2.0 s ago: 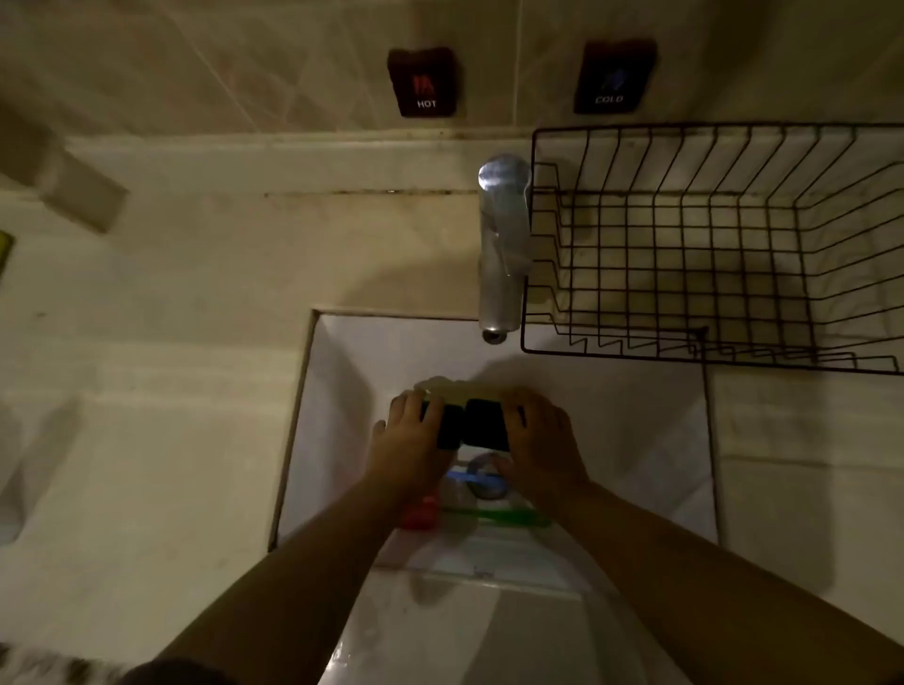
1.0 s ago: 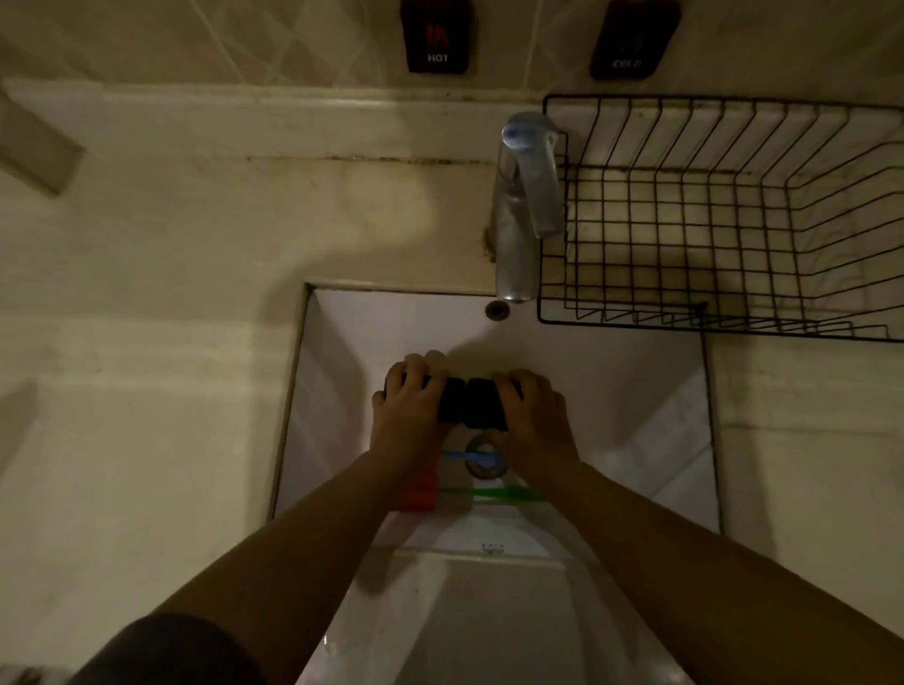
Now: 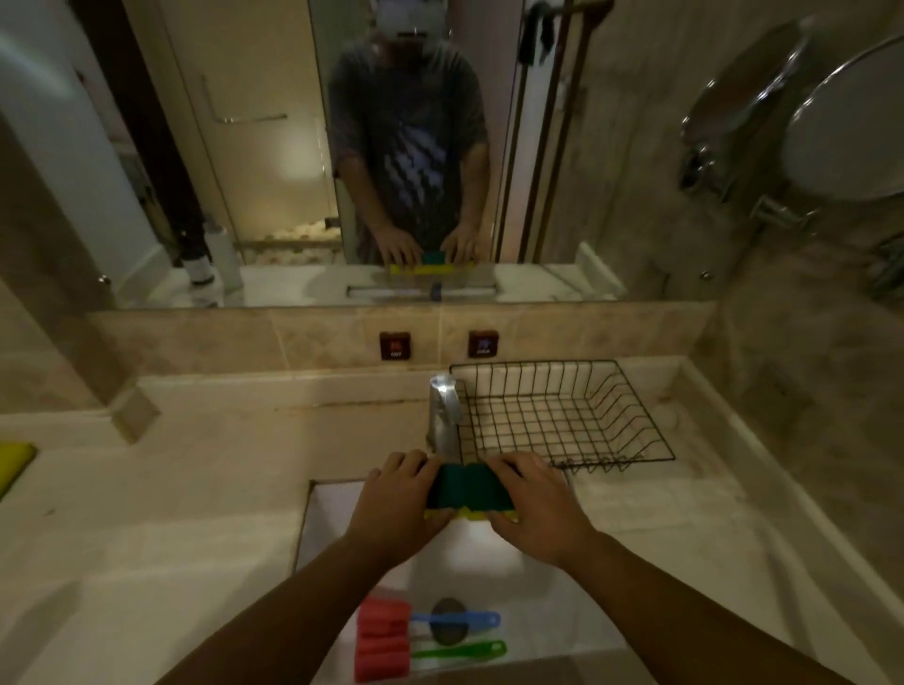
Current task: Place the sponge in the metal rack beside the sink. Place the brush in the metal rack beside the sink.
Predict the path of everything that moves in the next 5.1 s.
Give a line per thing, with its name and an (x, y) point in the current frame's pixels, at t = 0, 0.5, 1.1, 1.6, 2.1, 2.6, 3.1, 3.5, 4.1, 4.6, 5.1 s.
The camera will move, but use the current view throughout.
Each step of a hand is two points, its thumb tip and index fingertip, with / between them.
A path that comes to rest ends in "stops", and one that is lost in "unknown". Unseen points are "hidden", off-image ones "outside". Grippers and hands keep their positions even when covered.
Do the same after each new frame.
green and yellow sponge: (434, 489) (466, 453) (520, 409) (499, 408) stops
green and yellow sponge: (501, 489) (533, 456) (573, 407) (548, 404) stops
left hand: (455, 511)/(444, 463) (491, 473)/(476, 425) (540, 420)/(528, 387) (517, 415)/(507, 388) (510, 415)/(500, 387) (508, 415)/(499, 388) (510, 423)/(504, 389) (526, 431)/(518, 394) (491, 502)/(485, 461) (434, 556)/(422, 514) (418, 626)/(407, 614)
right hand: (486, 512)/(486, 455) (519, 480)/(517, 427) (564, 425)/(557, 386) (540, 418)/(543, 396) (536, 417)/(542, 398) (534, 414)/(542, 397) (554, 423)/(540, 397) (555, 430)/(553, 414) (521, 505)/(523, 474) (474, 557)/(479, 526) (460, 616)/(465, 593)

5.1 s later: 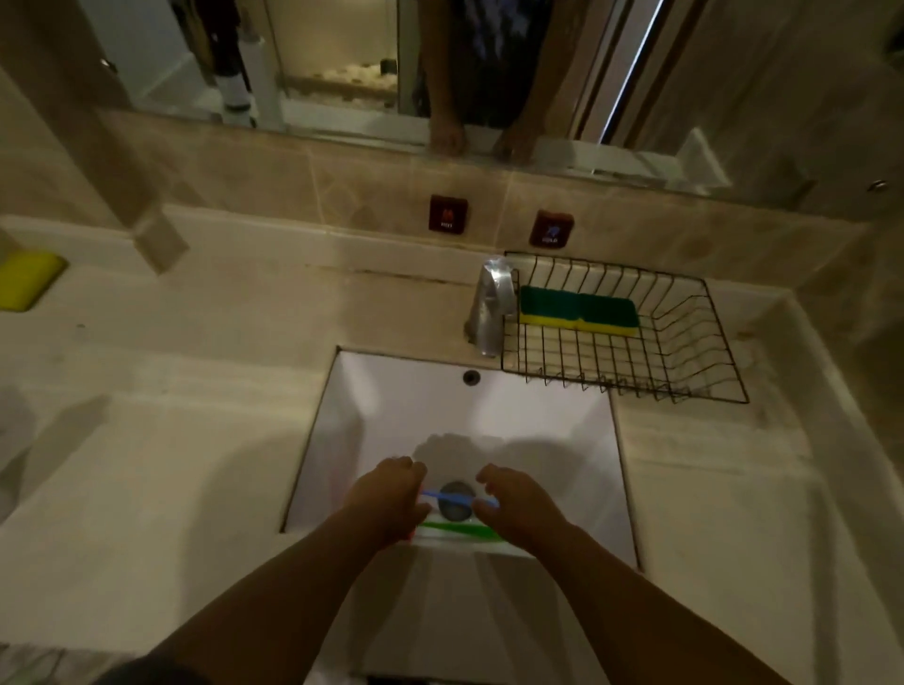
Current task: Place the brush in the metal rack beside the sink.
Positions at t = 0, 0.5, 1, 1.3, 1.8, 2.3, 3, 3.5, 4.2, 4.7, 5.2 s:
blue-handled brush with red foam head: (429, 496) (429, 496) (431, 491) (431, 492) (431, 491) (441, 468) (503, 404) (547, 343) (624, 313) (588, 322) (575, 338)
green-handled brush with red foam head: (435, 525) (435, 525) (429, 519) (428, 520) (428, 523) (437, 514) (495, 453) (538, 392) (619, 351) (590, 349) (575, 367)
left hand: (429, 500)/(419, 486) (436, 511)/(434, 494) (446, 513)/(450, 508) (450, 511)/(449, 512) (448, 513)/(442, 519) (461, 510)/(457, 505) (537, 454)/(524, 452) (588, 388)/(573, 391) (659, 342)/(650, 347) (622, 348)/(622, 345) (602, 360)/(596, 361)
right hand: (472, 501)/(480, 480) (464, 511)/(472, 490) (468, 507)/(466, 492) (460, 502)/(460, 497) (460, 494)/(461, 499) (479, 475)/(484, 481) (548, 410)/(550, 425) (594, 346)/(599, 363) (657, 319)/(669, 332) (625, 326)/(628, 334) (608, 337)/(610, 345)

